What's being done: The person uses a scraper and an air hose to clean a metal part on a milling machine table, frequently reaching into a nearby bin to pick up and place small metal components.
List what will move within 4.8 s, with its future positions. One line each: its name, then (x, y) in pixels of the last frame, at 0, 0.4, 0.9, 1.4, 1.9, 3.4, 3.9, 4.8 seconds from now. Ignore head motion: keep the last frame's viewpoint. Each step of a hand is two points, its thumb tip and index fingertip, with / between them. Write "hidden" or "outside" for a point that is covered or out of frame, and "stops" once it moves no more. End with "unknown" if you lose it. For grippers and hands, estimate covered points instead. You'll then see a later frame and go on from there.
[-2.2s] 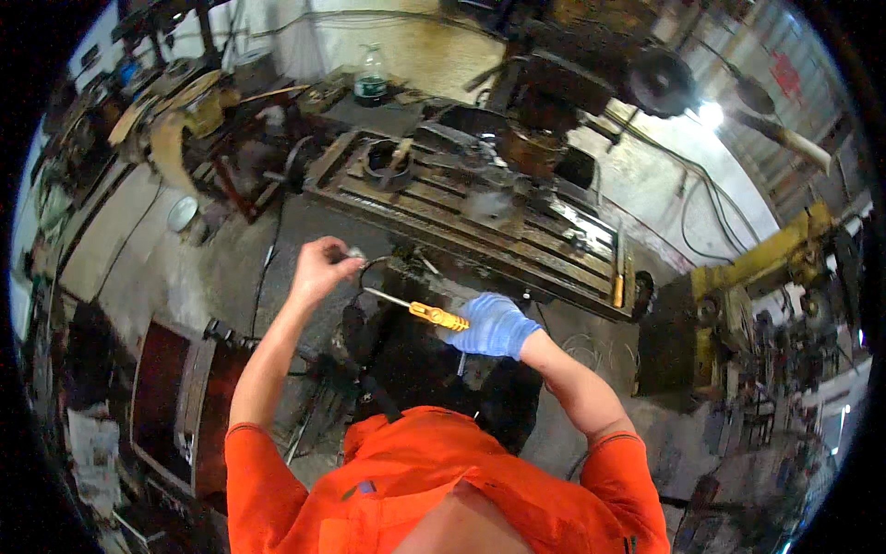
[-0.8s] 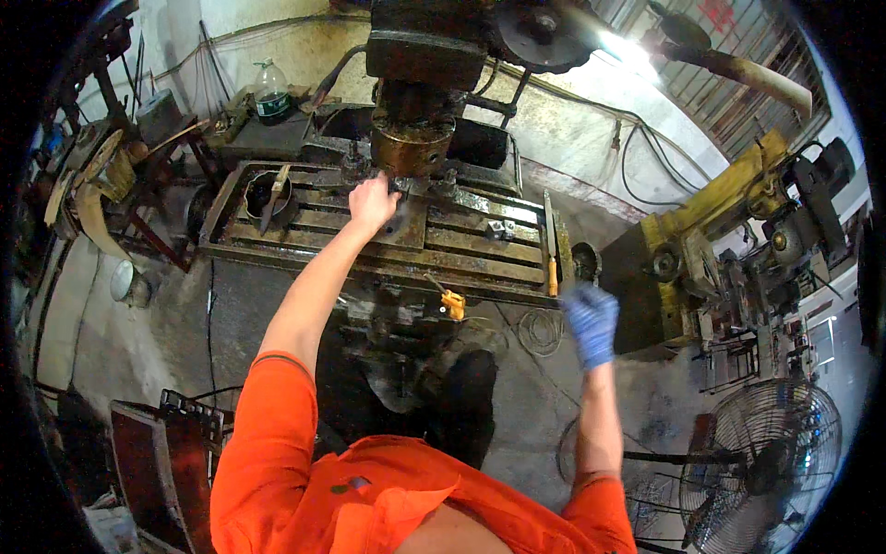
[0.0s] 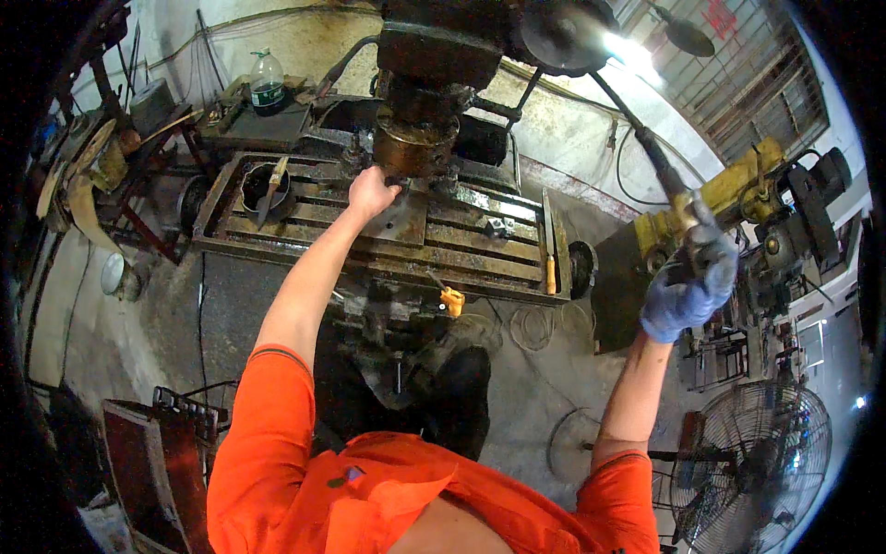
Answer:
long machine feed lever: (662, 166) (652, 166) (660, 172) (666, 170) (665, 169) (629, 184) (631, 181) (677, 178)
wooden-handled brush: (273, 188) (273, 188) (263, 184) (252, 188) (229, 205) (261, 180) (262, 192) (262, 192)
small metal part: (396, 181) (378, 179) hidden hidden hidden hidden hidden hidden
left hand: (397, 191)/(384, 182) (369, 189)/(365, 171) (250, 206)/(247, 193) (233, 203)/(238, 192) (205, 221)/(207, 212) (250, 202)/(246, 190) (212, 247)/(198, 229) (180, 484)/(179, 481)
right hand: (725, 258)/(695, 248) (709, 260)/(686, 239) (718, 258)/(692, 237) (722, 256)/(694, 238) (721, 252)/(698, 218) (668, 264)/(646, 247) (652, 250)/(658, 228) (713, 208)/(722, 203)

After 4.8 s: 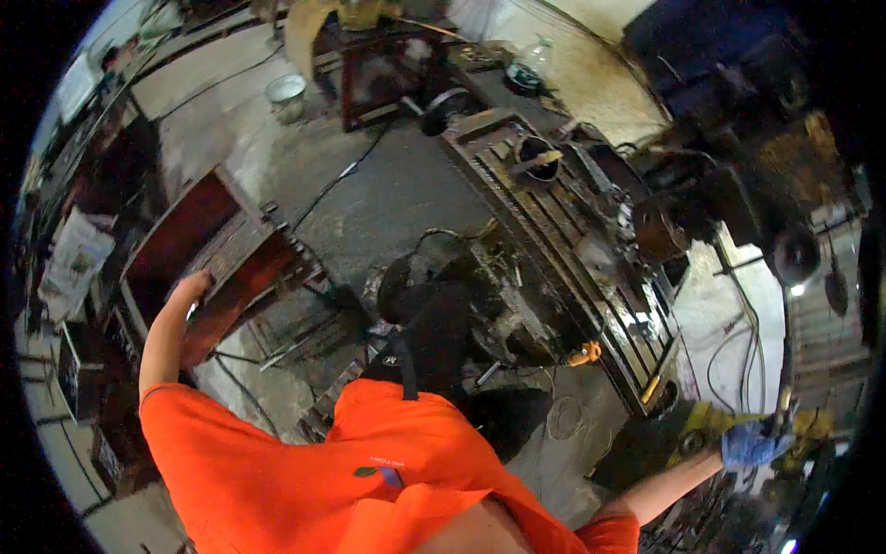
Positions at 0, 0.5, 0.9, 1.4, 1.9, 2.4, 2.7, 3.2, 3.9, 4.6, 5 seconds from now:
yellow air blow gun: (587, 355) (587, 355) (587, 355) (621, 361) (630, 283) (597, 368) (660, 366) (593, 350) stops
long machine feed lever: (786, 377) (816, 361) (834, 358) (834, 358) (834, 358) (834, 358) (834, 358) (834, 358) (834, 358) (834, 358) (823, 357)
small metal part: hidden hidden (224, 188) (312, 173) (414, 180) (549, 249) (600, 241) (599, 240) (615, 250) (611, 243) (616, 240)
left hand: (206, 288)/(206, 284) (202, 263)/(201, 267) (204, 195)/(211, 189) (304, 165)/(308, 157) (402, 172)/(410, 164) (555, 250)/(558, 238) (598, 250)/(601, 234) (591, 246)/(596, 235) (608, 258)/(612, 249) (607, 244)/(605, 227) (606, 242)/(602, 224)
right hand: (782, 413)/(788, 413) (810, 427)/(824, 419) (608, 381)/(604, 384) (592, 367)/(601, 362) (610, 300)/(612, 305) (582, 392)/(585, 389) (631, 379)/(632, 372) (577, 365)/(581, 368) (574, 424)/(573, 425) (684, 427)/(688, 422) (832, 429)/(839, 402)

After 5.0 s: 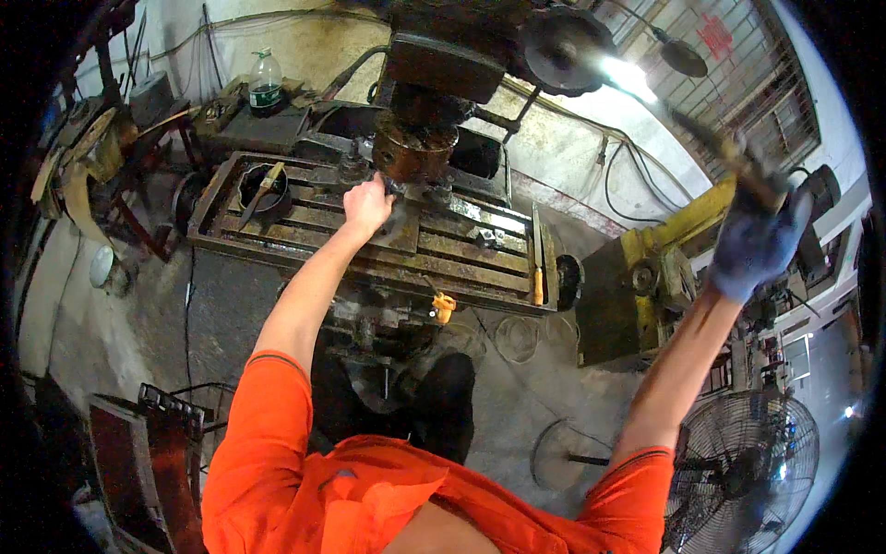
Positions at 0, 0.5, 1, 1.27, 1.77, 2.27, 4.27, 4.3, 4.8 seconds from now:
long machine feed lever: (699, 132) (636, 177) (637, 185) (628, 189) (615, 191) (619, 190) (729, 120) stops
small metal part: hidden hidden hidden hidden hidden hidden (168, 299) (166, 302) (152, 328)
left hand: (384, 197)/(368, 185) (388, 197)/(372, 186) (364, 206)/(352, 191) (281, 241)/(275, 224) (122, 345)/(118, 339) (134, 469)/(128, 465) (156, 293)/(161, 293) (154, 294)/(159, 295) (141, 324)/(146, 324)
right hand: (784, 200)/(769, 163) (710, 272)/(684, 231) (698, 272)/(664, 279) (682, 275)/(650, 262) (661, 280)/(635, 253) (652, 275)/(640, 241) (446, 315)/(442, 314) (441, 313)/(439, 312) (443, 304)/(461, 297)

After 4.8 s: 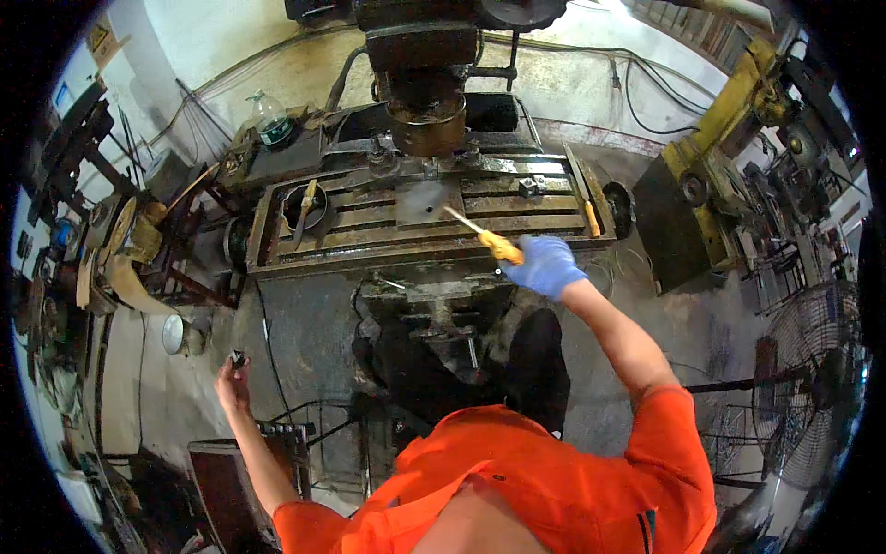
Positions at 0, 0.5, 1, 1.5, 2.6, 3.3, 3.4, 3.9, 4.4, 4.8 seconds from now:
yellow air blow gun: (496, 244) (460, 209) (513, 277) (518, 251) (504, 264) stops
long machine feed lever: (706, 6) (706, 6) (706, 6) (706, 6) (654, 69) (636, 87) (636, 89) (632, 101) (622, 103) (630, 91)
small metal part: (238, 360) (254, 354) (419, 209) (435, 182) (426, 171) hidden hidden hidden hidden hidden
left hand: (227, 360)/(232, 359) (250, 354)/(250, 352) (423, 216)/(418, 205) (428, 192)/(427, 181) (428, 179)/(411, 176) (357, 217)/(348, 202) (340, 230)/(331, 216) (283, 272)/(275, 260) (227, 333)/(218, 323) (239, 485)/(232, 484)
right hand: (508, 258)/(523, 249) (469, 229)/(481, 227) (518, 295)/(541, 291) (501, 264)/(510, 259) (769, 147)/(729, 112) (742, 176)/(694, 148) (738, 179)/(692, 149) (717, 183)/(676, 175) (703, 186)/(667, 184) (720, 175)/(680, 164)

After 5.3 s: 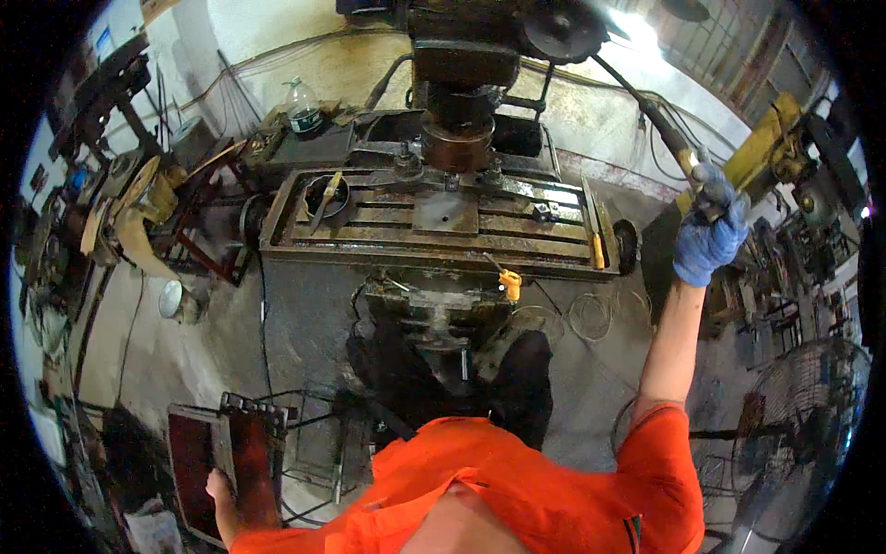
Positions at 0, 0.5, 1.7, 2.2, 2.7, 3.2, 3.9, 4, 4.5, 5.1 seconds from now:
yellow air blow gun: (509, 283) (509, 283) (566, 247) (482, 228) (472, 283) (557, 254) (512, 281) stops
long machine feed lever: (664, 129) (697, 91) (704, 52) (704, 52) (704, 52) (704, 52) (704, 52) (704, 52) (698, 71) (652, 124)
small metal part: hidden hidden (221, 300) (282, 318) (338, 301) (444, 200) (453, 183) (452, 180) (452, 180) hidden
left hand: (224, 474)/(223, 475) (232, 490)/(225, 486) (200, 299)/(205, 293) (270, 310)/(270, 313) (334, 296)/(331, 297) (443, 210)/(444, 199) (450, 194)/(443, 182) (449, 191)/(437, 179) (449, 190)/(435, 184) (423, 195)/(415, 178)
right hand: (739, 199)/(711, 182) (764, 130)/(756, 114) (548, 264)/(555, 258) (496, 246)/(508, 244) (489, 294)/(508, 292) (543, 277)/(544, 266) (552, 307)/(558, 299) (581, 286)/(585, 280) (800, 117)/(782, 80) (740, 214)/(712, 184)

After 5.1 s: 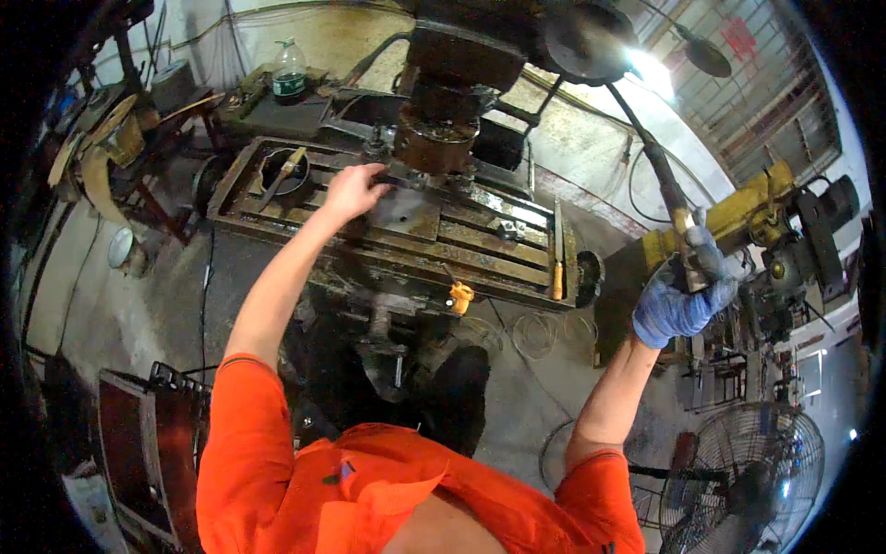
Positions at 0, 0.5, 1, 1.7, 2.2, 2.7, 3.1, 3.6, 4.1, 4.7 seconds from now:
long machine feed lever: (663, 173) (667, 166) (663, 173) (646, 180) (637, 187) (652, 183) (667, 186) (710, 154) (805, 175) hidden
wooden-handled brush: (281, 177) (282, 171) (395, 173) (318, 163) (282, 173) (290, 171) stops
left hand: (385, 187)/(381, 168) (275, 189)/(273, 176) (389, 179)/(389, 174) (299, 174)/(299, 166) (275, 197)/(265, 171) (125, 311)/(121, 314) (143, 422)/(145, 417) (157, 450)/(160, 448) (156, 432)/(159, 432) (163, 409)/(167, 409)
right hand: (725, 284)/(703, 247) (731, 271)/(708, 241) (728, 282)/(701, 247) (693, 275)/(671, 252) (687, 288)/(661, 251) (706, 283)/(680, 252) (718, 266)/(693, 244) (761, 200)/(764, 192) (795, 214)/(802, 195) (453, 304)/(454, 305)

